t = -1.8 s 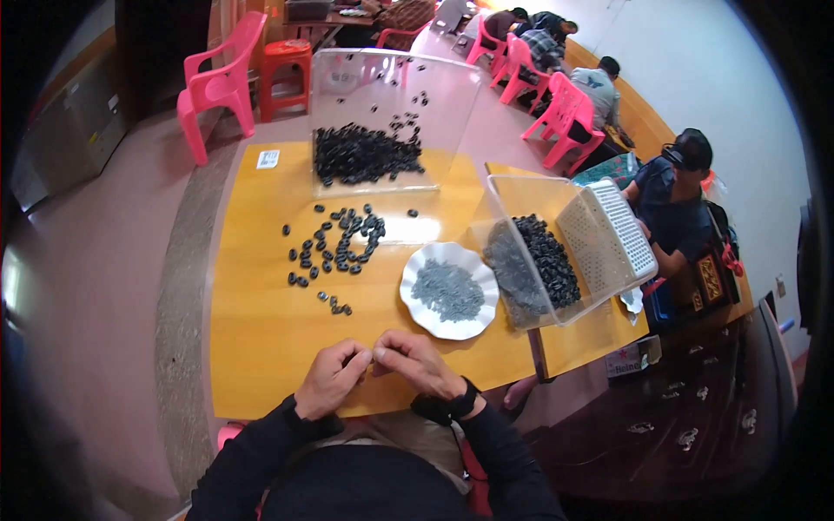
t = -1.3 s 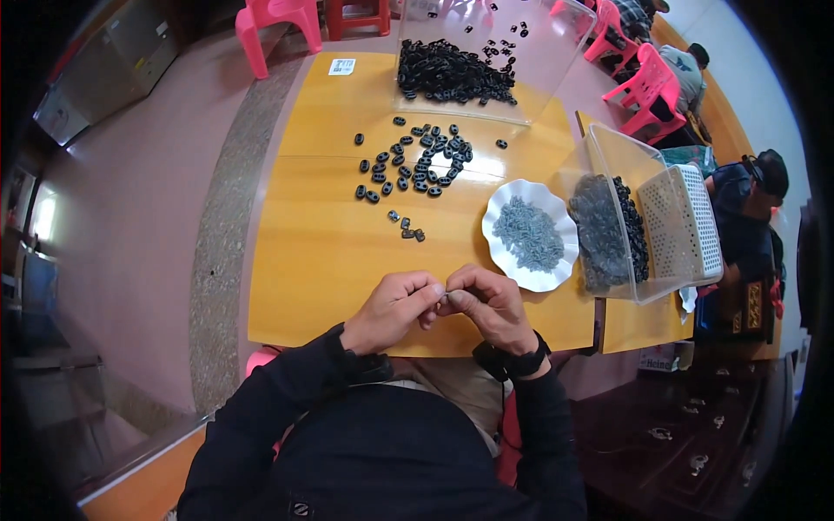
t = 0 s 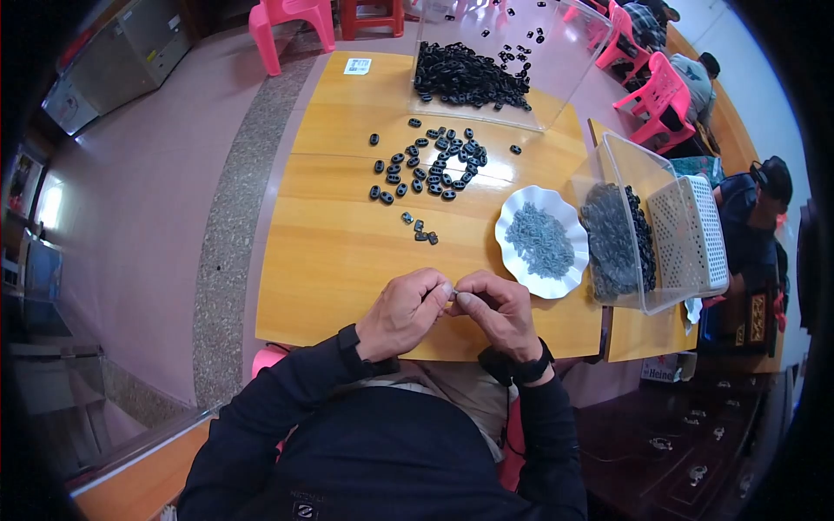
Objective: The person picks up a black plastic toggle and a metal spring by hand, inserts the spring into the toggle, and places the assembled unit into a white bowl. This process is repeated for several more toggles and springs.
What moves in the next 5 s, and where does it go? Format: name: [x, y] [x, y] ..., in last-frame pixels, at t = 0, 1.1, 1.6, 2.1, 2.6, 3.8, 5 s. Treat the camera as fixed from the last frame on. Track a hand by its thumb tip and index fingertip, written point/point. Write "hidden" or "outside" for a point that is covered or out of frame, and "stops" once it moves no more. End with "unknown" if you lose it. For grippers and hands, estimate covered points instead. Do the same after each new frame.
left hand: [446, 288]/[446, 299] [448, 287]/[443, 295] [447, 288]/[446, 296] [448, 293]/[446, 297] [456, 298]/[454, 300] [445, 283]/[461, 276] [443, 285]/[450, 280]
right hand: [463, 297]/[458, 294] [459, 301]/[460, 296] [464, 290]/[459, 298] [467, 288]/[468, 298] [485, 276]/[477, 287] [474, 282]/[469, 278] [464, 290]/[459, 286]

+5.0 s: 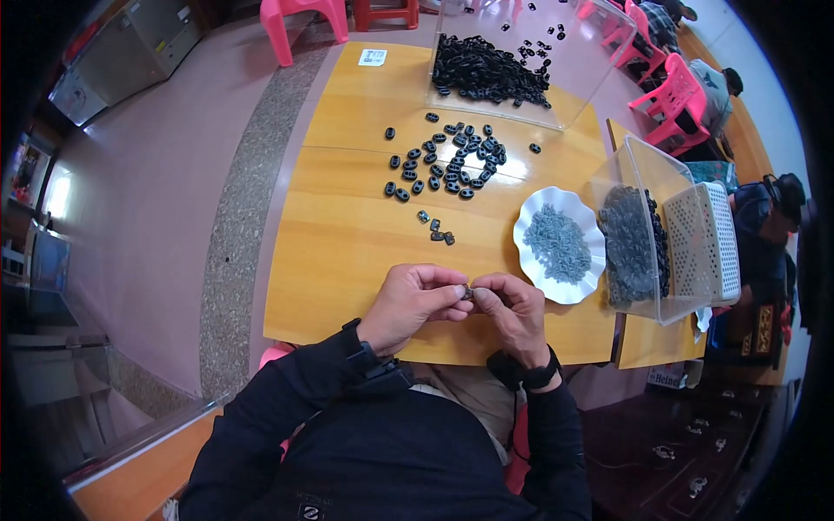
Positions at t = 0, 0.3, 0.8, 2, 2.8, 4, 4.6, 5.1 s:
black oval toggle shell: [467, 194] [467, 194] [467, 194] [467, 194] [467, 194] [467, 243] [469, 255] [474, 256]
small dark toggle insert: [467, 293] [466, 296] [467, 306] [466, 301] [462, 281] [433, 251] [440, 263] [444, 266]
left hand: [458, 287]/[466, 282] [459, 290]/[466, 284] [463, 300]/[469, 294] [464, 300]/[466, 295] [455, 280]/[460, 270] [431, 252]/[433, 244] [436, 266]/[437, 257] [437, 269]/[439, 261]
right hand: [479, 292]/[474, 288] [478, 294]/[474, 293] [476, 303]/[477, 301] [476, 299]/[474, 301] [474, 284]/[468, 277] [475, 249]/[468, 230] [473, 266]/[470, 244] [481, 269]/[472, 246]

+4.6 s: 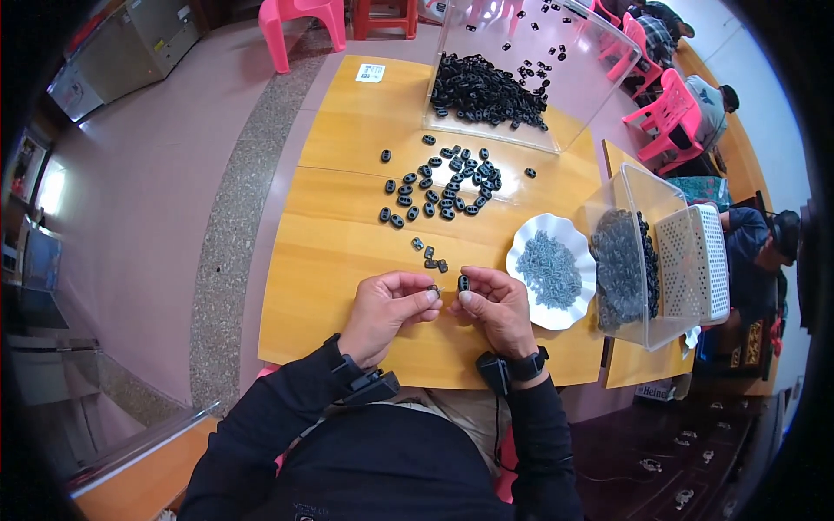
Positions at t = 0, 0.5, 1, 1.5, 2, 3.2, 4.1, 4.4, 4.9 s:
black oval toggle shell: [463, 284] [468, 285] [460, 293] [455, 297] [452, 303] [454, 304] [452, 309] [451, 311] [453, 316]
small dark toggle insert: [434, 290] [438, 294] [439, 297] [440, 300] [445, 303] [446, 305] [446, 310] hidden hidden
left hand: [430, 294]/[430, 284] [431, 297]/[433, 288] [434, 298]/[436, 291] [436, 302]/[438, 295] [438, 302]/[442, 296] [438, 304]/[444, 299] [438, 307]/[442, 304] [437, 309]/[441, 306] [442, 313]/[443, 311]
right hand: [466, 294]/[464, 271] [474, 297]/[466, 273] [464, 306]/[461, 281] [458, 311]/[455, 285] [453, 317]/[450, 291] [454, 320]/[451, 294] [452, 322]/[450, 298] [451, 323]/[450, 301] [451, 330]/[450, 308]

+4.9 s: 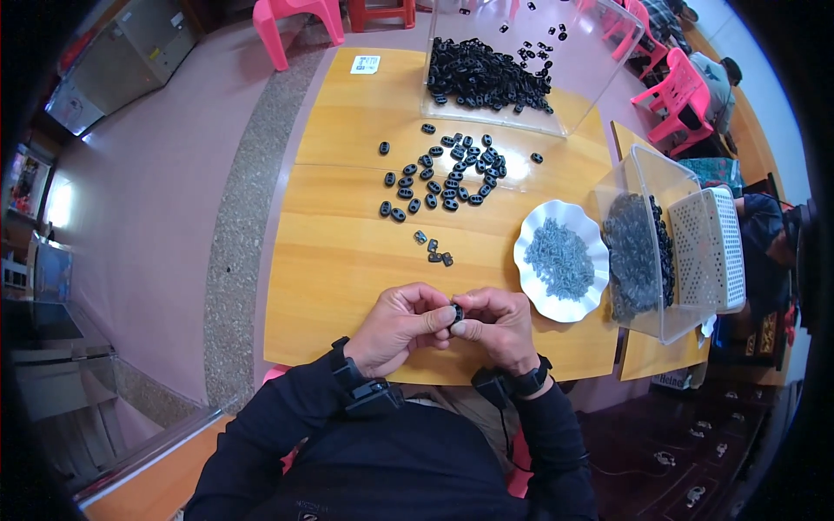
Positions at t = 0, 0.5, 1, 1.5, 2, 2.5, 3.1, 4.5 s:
black oval toggle shell: [457, 313] [456, 307] [455, 304] [456, 300] [457, 299] [456, 301] [460, 309] [467, 290]
left hand: [447, 309]/[448, 306] [444, 302]/[457, 299] [439, 293]/[457, 303] [441, 294]/[452, 303] [446, 299]/[452, 302] [447, 302]/[450, 305] [450, 316]/[448, 315] [446, 300]/[448, 299]
right hand: [457, 326]/[455, 303] [454, 321]/[454, 293] [453, 318]/[457, 292] [457, 313]/[458, 290] [457, 312]/[458, 286] [457, 315]/[454, 290] [461, 318]/[457, 297] [476, 291]/[470, 278]

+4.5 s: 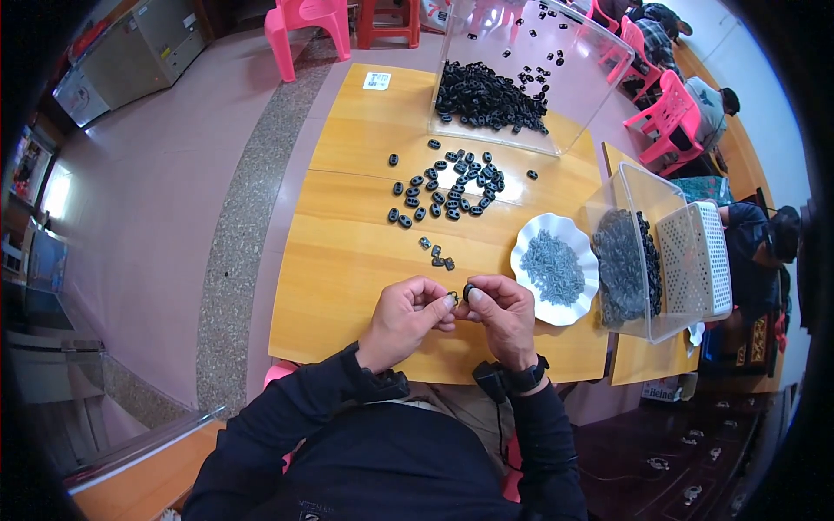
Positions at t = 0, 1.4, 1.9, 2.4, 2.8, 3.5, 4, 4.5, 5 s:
right hand: [476, 292]/[470, 282] [464, 304]/[464, 300] [466, 310]/[464, 290] stops

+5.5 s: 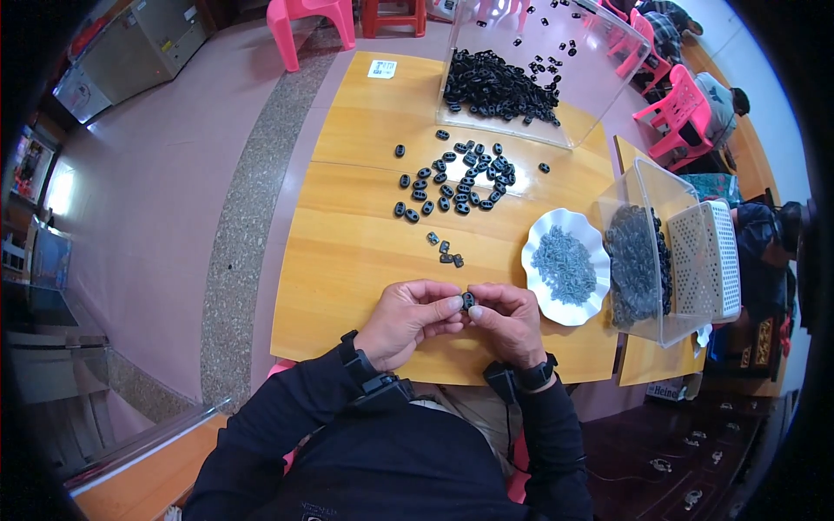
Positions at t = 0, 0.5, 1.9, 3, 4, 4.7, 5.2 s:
small dark toggle insert: [457, 260] [457, 260] [457, 260] [457, 260] [457, 296] stops
left hand: [453, 299]/[459, 293] [452, 301]/[458, 297] [453, 303]/[452, 296] [422, 265]/[420, 256] [451, 292]/[456, 286] [458, 299]/[462, 305] [460, 303]/[464, 298]
right hand: [474, 309]/[469, 289] [471, 313]/[464, 291] [661, 285]/[668, 269] [471, 245]/[471, 228] [464, 296]/[457, 290] [551, 281]/[552, 273] [553, 273]/[552, 271]

